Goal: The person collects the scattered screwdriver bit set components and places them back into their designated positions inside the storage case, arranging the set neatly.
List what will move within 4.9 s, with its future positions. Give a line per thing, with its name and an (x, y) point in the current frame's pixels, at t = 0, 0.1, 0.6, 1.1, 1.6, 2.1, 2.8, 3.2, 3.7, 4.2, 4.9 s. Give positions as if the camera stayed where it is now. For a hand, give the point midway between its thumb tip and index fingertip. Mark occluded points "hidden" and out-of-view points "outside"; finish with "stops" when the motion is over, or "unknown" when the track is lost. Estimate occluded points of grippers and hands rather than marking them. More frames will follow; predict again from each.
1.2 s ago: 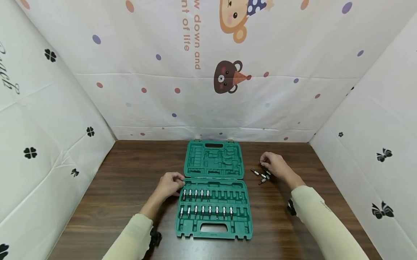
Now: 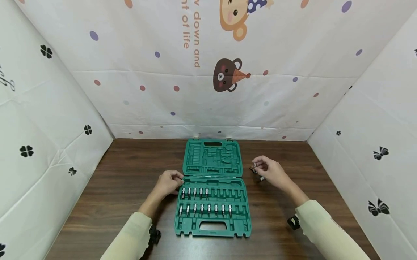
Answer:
chrome socket with dark bit: (254, 166) (253, 167) (243, 172) (231, 179) (218, 185) (214, 191) stops
right hand: (256, 168) (254, 169) (243, 175) (230, 181) (218, 188) (214, 193) (211, 193) (211, 191) (210, 190) (210, 189) (216, 184)

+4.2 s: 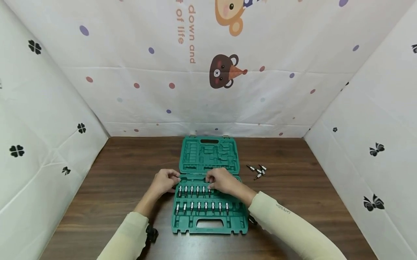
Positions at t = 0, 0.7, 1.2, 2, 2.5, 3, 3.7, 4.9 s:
right hand: (207, 187) (213, 182) (224, 178) (246, 173) (257, 168) (265, 166) (265, 168) (269, 166)

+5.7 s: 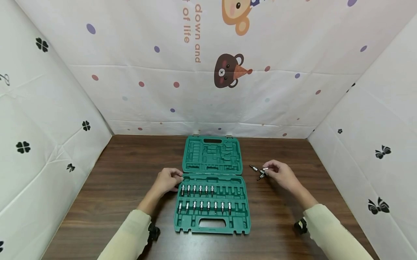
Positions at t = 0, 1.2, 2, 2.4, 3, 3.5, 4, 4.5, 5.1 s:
chrome socket with dark bit: (265, 169) (239, 177) (222, 185) (219, 188) stops
right hand: (267, 170) (240, 177) (222, 187) (219, 190) (216, 189) (216, 189) (216, 188) (217, 187) (235, 177)

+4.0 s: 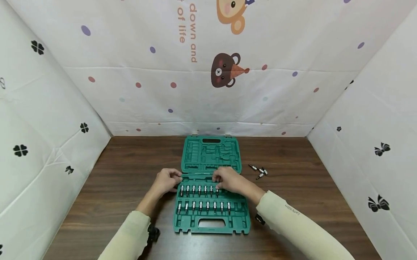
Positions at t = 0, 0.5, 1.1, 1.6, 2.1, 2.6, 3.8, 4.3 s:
right hand: (214, 188) (216, 187) (233, 177) (256, 169) (268, 169) (267, 172) (271, 174) (270, 171)

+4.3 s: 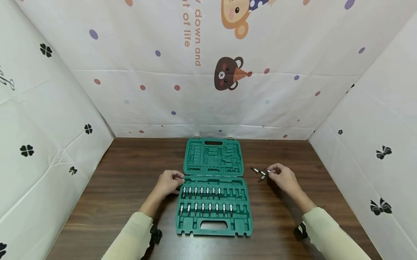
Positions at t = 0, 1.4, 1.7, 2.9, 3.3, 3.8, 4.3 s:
chrome socket with dark bit: (268, 171) (240, 183) (233, 187) (225, 192) stops
right hand: (272, 173) (241, 185) (235, 189) (225, 191) stops

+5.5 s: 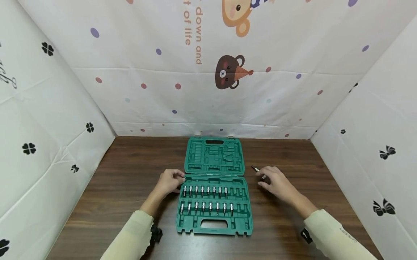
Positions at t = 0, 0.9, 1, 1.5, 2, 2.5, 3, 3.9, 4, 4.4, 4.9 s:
chrome socket with dark bit: (263, 178) (263, 178) (263, 178) (263, 179) (263, 177) (252, 181) (243, 185) (232, 191) stops
right hand: (259, 181) (262, 181) (262, 181) (264, 181) (262, 180) (252, 184) (242, 187) (233, 192) stops

